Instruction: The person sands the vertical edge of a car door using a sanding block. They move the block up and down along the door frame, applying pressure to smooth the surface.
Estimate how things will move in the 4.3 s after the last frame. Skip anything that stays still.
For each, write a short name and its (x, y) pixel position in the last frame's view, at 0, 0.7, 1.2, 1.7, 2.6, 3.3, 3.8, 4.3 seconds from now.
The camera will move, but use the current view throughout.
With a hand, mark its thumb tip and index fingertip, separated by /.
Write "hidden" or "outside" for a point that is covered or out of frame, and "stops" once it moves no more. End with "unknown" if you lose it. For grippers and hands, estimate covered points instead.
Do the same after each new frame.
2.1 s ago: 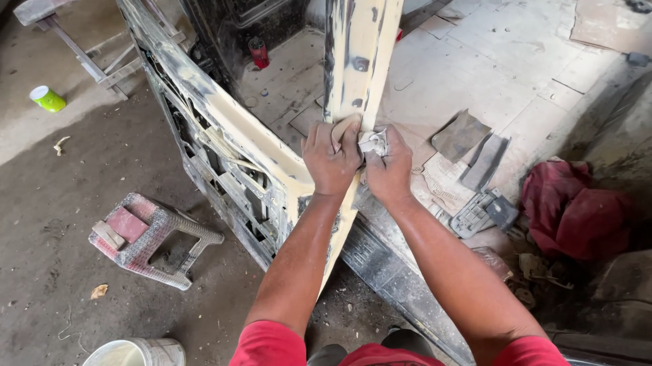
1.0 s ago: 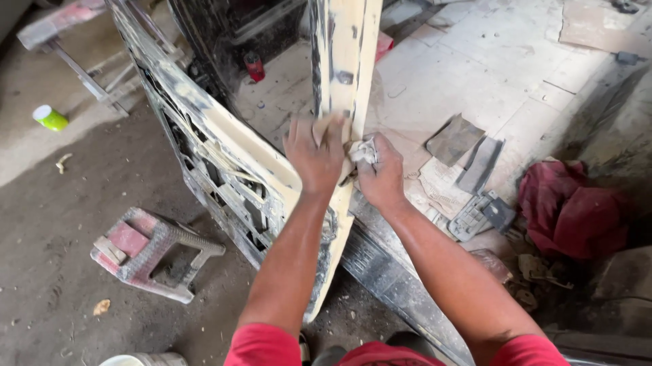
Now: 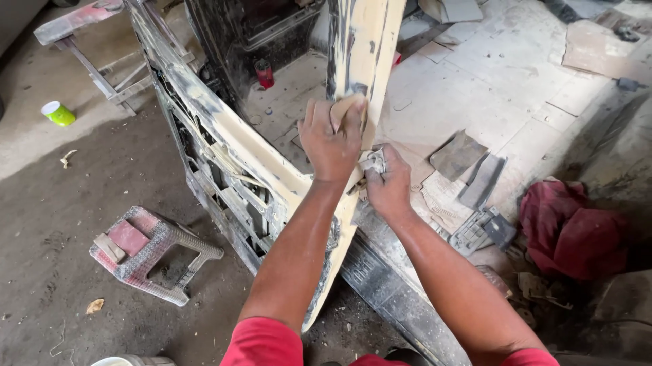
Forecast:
folded tan sandpaper: (347, 109) (341, 132) (349, 102) (347, 115) (357, 109) (358, 108) (353, 110) (351, 129)

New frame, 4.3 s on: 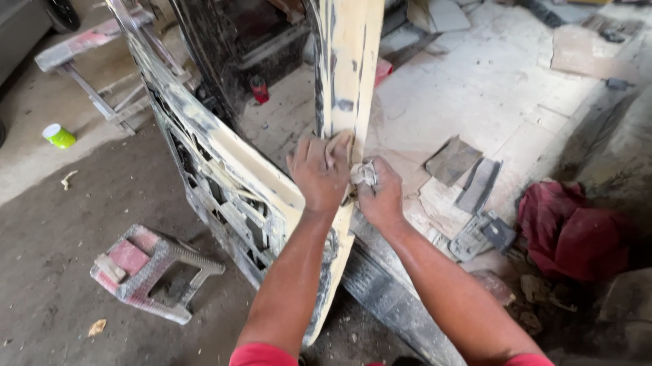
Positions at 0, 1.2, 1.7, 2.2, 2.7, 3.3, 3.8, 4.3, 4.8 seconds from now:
folded tan sandpaper: (338, 145) (340, 144) (342, 76) (343, 105) (341, 100) (335, 106) (342, 82) (337, 101) (336, 52)
crumpled whitish rag: (363, 175) (363, 175) (359, 177) (362, 172) (361, 177) (359, 177) (360, 178) (367, 123) (368, 123)
left hand: (341, 134)/(338, 140) (339, 130)/(335, 143) (348, 69)/(336, 90) (344, 99)/(340, 107) (344, 93)/(335, 105) (341, 97)/(334, 108) (349, 79)/(338, 90) (347, 94)/(335, 105) (344, 46)/(329, 59)
right hand: (364, 181)/(362, 170) (362, 181)/(363, 172) (359, 181)/(360, 168) (357, 176)/(362, 168) (358, 176)/(361, 166) (356, 179)/(361, 170) (354, 175)/(359, 167) (366, 123)/(373, 113) (362, 120)/(369, 118)

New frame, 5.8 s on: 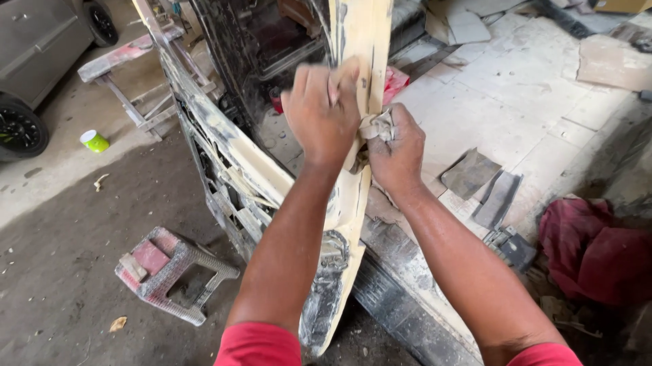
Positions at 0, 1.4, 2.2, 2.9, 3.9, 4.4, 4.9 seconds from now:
folded tan sandpaper: (344, 77) (339, 40) (333, 30) (337, 17) outside (330, 21) outside
stripped car door with cream filler: (275, 200) (260, 207) (255, 199) (254, 197) (247, 197) (254, 190) (245, 193)
left hand: (347, 72)/(335, 83) (339, 39)/(326, 44) (338, 25)/(320, 32) (343, 13)/(327, 26) outside (343, 17)/(318, 23) outside

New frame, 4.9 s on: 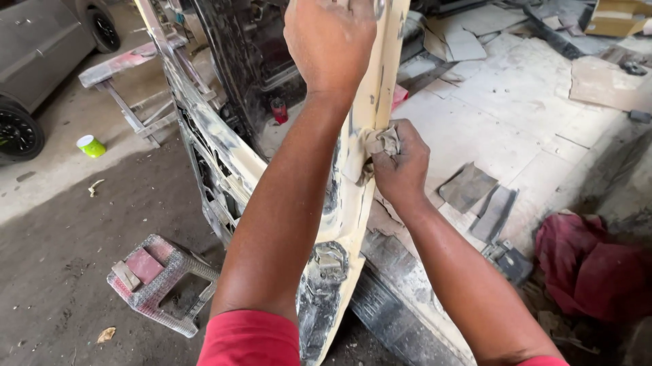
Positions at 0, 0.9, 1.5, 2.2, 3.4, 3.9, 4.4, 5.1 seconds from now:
folded tan sandpaper: (351, 5) (354, 61) (350, 42) (344, 20) (351, 8) (359, 40) (312, 186) (300, 195)
crumpled whitish rag: (380, 142) (384, 140) (381, 142) (382, 136) (381, 143) (393, 133) (336, 12) (376, 72)
stripped car door with cream filler: (251, 198) (267, 203) (246, 195) (250, 195) (247, 197) (267, 196) (246, 203) (230, 205)
left hand: outside/(347, 3) (364, 59)/(343, 55) outside/(334, 9) (365, 8)/(336, 4) outside/(347, 3) (369, 38)/(342, 31) (321, 179)/(315, 183) (296, 184)/(300, 181)
right hand: (377, 142)/(380, 134) (372, 136)/(381, 135) (372, 137)/(381, 133) (371, 133)/(383, 134) (368, 135)/(381, 136) (380, 128)/(391, 123) (352, 21)/(367, 6) (368, 112)/(364, 77)

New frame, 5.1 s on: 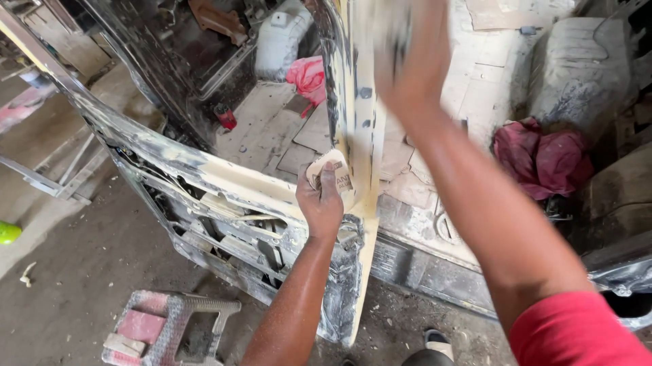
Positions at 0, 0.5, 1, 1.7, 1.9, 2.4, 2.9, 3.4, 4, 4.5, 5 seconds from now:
folded tan sandpaper: (332, 174) (335, 188) (354, 198) (313, 254) (309, 255) (341, 143) (348, 119) (347, 139) (349, 95) (363, 124) (364, 96)
crumpled whitish rag: (392, 36) (362, 189) (358, 159) (348, 99) (345, 202) (370, 131) (373, 138) (373, 139) (375, 141) (380, 140) (382, 137)
stripped car door with cream filler: (270, 208) (285, 197) (302, 193) (266, 225) (262, 230) (282, 214) (295, 196) (298, 191) (304, 191) (312, 190) (313, 187)
left hand: (326, 166)/(326, 162) (334, 182)/(332, 180) (356, 193)/(350, 191) (317, 251)/(313, 247) (315, 249)/(311, 245) (346, 146)/(336, 146) (351, 122)/(344, 124) (348, 129)/(341, 135) (350, 99)/(347, 105) (361, 110)/(358, 121) (363, 99)/(359, 114)
right hand: (388, 73)/(385, 41) (375, 191)/(357, 183) unknown

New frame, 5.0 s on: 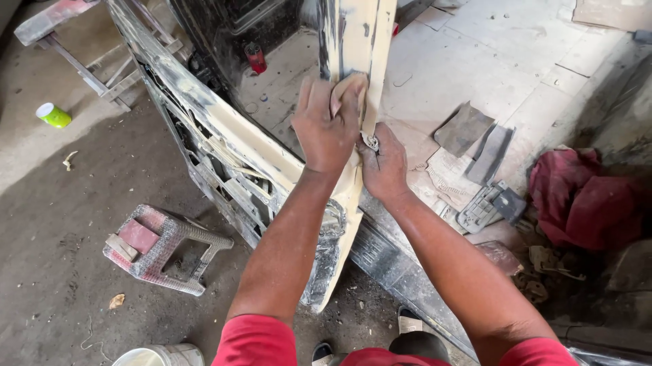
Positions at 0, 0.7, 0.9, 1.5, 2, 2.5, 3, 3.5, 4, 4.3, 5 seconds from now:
folded tan sandpaper: (349, 93) (347, 125) (353, 91) (358, 91) (354, 121) (355, 105) (354, 98) (352, 99) (349, 110) (342, 128) (283, 226)
crumpled whitish rag: (370, 142) (370, 144) (370, 146) (372, 149) (369, 147) (374, 147) (372, 146) (372, 145) (370, 146) (372, 146) (335, 154)
stripped car door with cream filler: (275, 177) (274, 181) (273, 183) (276, 183) (274, 181) (279, 180) (277, 180) (277, 178) (275, 180) (273, 177) (235, 202)
left hand: (348, 96)/(336, 113) (347, 107)/(341, 115) (350, 98)/(340, 107) (360, 92)/(347, 113) (355, 102)/(346, 120) (351, 96)/(345, 105) (349, 105)/(345, 112) (351, 101)/(343, 113) (351, 99)/(338, 117) (344, 120)/(334, 131) (289, 222)/(285, 218)
right hand: (362, 144)/(366, 137) (363, 145)/(367, 140) (364, 147)/(370, 139) (366, 152)/(369, 138) (366, 152)/(370, 138) (363, 147)/(370, 141) (364, 149)/(371, 141) (364, 148)/(371, 139) (364, 150)/(369, 141) (370, 144)/(377, 136) (325, 184)/(317, 154)

